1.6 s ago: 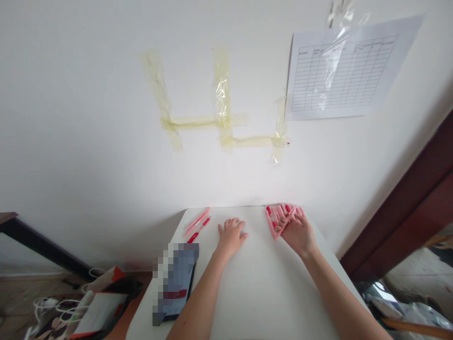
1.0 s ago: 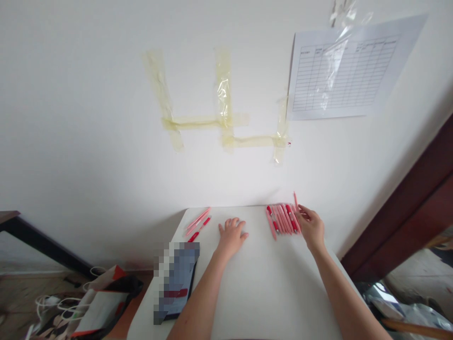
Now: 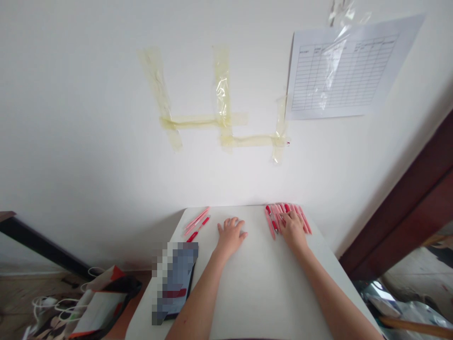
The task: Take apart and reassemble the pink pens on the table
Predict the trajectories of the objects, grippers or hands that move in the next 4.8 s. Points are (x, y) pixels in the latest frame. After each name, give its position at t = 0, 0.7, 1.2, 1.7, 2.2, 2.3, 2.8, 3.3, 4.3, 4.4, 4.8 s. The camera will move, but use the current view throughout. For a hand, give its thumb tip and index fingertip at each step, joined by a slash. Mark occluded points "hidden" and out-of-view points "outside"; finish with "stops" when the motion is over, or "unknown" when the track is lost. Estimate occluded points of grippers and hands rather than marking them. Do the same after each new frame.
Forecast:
clear pen with red grip: (199, 229) (199, 229) (196, 233) (195, 231) (196, 233) (197, 233) (214, 223) (246, 229) (251, 232) (251, 232) (248, 229)
left hand: (245, 234)/(244, 223) (242, 230)/(241, 221) (212, 224)/(211, 220) (208, 223)/(209, 220) (206, 221)/(207, 219) (207, 221)/(208, 218) (214, 224)/(221, 216) (246, 231)/(250, 219) (250, 233)/(250, 232) stops
right hand: (282, 220)/(277, 216) (280, 221)/(277, 217) (280, 221)/(278, 217) (280, 221)/(278, 217) (279, 221)/(278, 218) (280, 221)/(278, 218) (280, 221)/(277, 218) (265, 231)/(263, 227) (260, 232)/(258, 230) (260, 232)/(259, 232) (265, 229)/(263, 226)

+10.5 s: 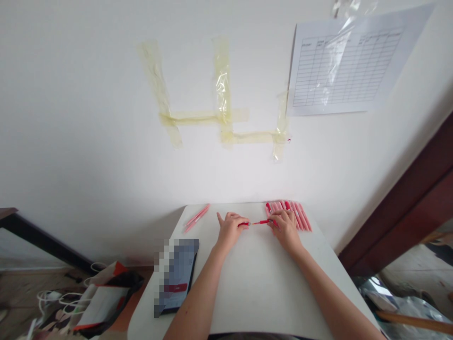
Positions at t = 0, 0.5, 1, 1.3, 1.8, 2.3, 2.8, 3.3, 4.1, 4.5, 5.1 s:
red pen cap: (263, 222) (263, 223) (263, 223) (263, 222) (264, 221) (267, 219) (271, 216) (268, 218) (265, 224) stops
red ink refill: hidden hidden hidden hidden (254, 223) (254, 221) (252, 218) (249, 214) (252, 219) stops
left hand: (248, 225)/(251, 223) (248, 225)/(250, 224) (246, 224)/(249, 223) (245, 224)/(248, 223) (247, 227)/(250, 225) (242, 225)/(248, 223) stops
right hand: (269, 222)/(268, 220) (268, 223)/(268, 222) (267, 224)/(267, 218) (270, 222)/(269, 220) (273, 220)/(269, 220) (275, 219)/(272, 216) (279, 217)/(276, 214) (272, 220)/(273, 219) (266, 226)/(270, 225) (269, 223)/(271, 224) (272, 221)/(275, 225)

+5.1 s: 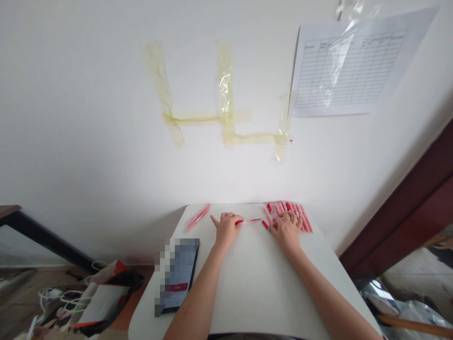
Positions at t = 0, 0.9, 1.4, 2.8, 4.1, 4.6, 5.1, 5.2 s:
red ink refill: (253, 220) (253, 219) (256, 221) (253, 231) (249, 232) (251, 232) stops
left hand: (241, 224)/(244, 222) (241, 223)/(244, 222) (244, 223)/(247, 221) (247, 230)/(249, 230) (246, 230)/(248, 232) (245, 229)/(249, 231) (245, 230)/(247, 227) (243, 230)/(245, 225)
right hand: (273, 222)/(276, 226) (273, 220)/(277, 222) (270, 222)/(267, 218) (262, 231)/(261, 232) (263, 230)/(265, 230) (259, 234)/(259, 232) (263, 232)/(262, 233) (266, 231)/(264, 232)

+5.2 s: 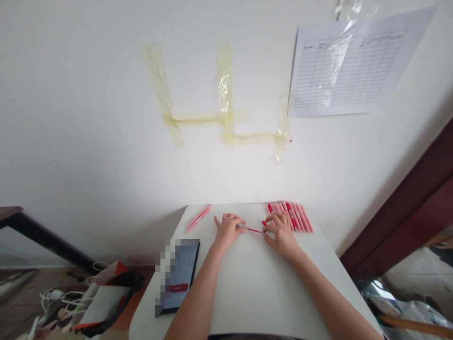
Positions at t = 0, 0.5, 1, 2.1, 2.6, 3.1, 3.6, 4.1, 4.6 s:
clear pen with red grip: (239, 226) (234, 222) (235, 222) (236, 222) (236, 222) (245, 226) (252, 223) stops
left hand: (243, 230)/(246, 225) (233, 225)/(238, 224) (236, 223)/(239, 222) (237, 224)/(240, 223) (237, 224)/(240, 222) (250, 230)/(253, 227) (247, 226)/(248, 221) (246, 223)/(246, 221) (246, 220)/(249, 217)
right hand: (266, 232)/(264, 232) (272, 229)/(272, 231) (264, 233)/(264, 236) (264, 232)/(264, 234) (261, 231)/(264, 233) (261, 230)/(259, 223) (266, 225)/(264, 223) (266, 224)/(264, 222) (263, 229)/(260, 227)

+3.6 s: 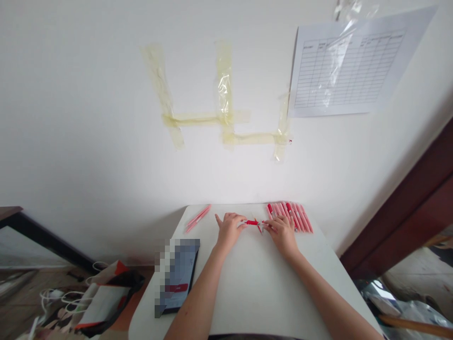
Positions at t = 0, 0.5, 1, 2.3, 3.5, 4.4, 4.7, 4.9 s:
clear pen with red grip: (252, 223) (252, 222) (252, 220) (246, 217) (237, 225) (237, 221) stops
left hand: (247, 226)/(248, 221) (246, 223)/(246, 221) (246, 220)/(249, 217) (239, 217)/(240, 216) (234, 219)/(233, 222) (237, 223)/(237, 221) (240, 224)/(241, 219) (249, 227)/(251, 222)

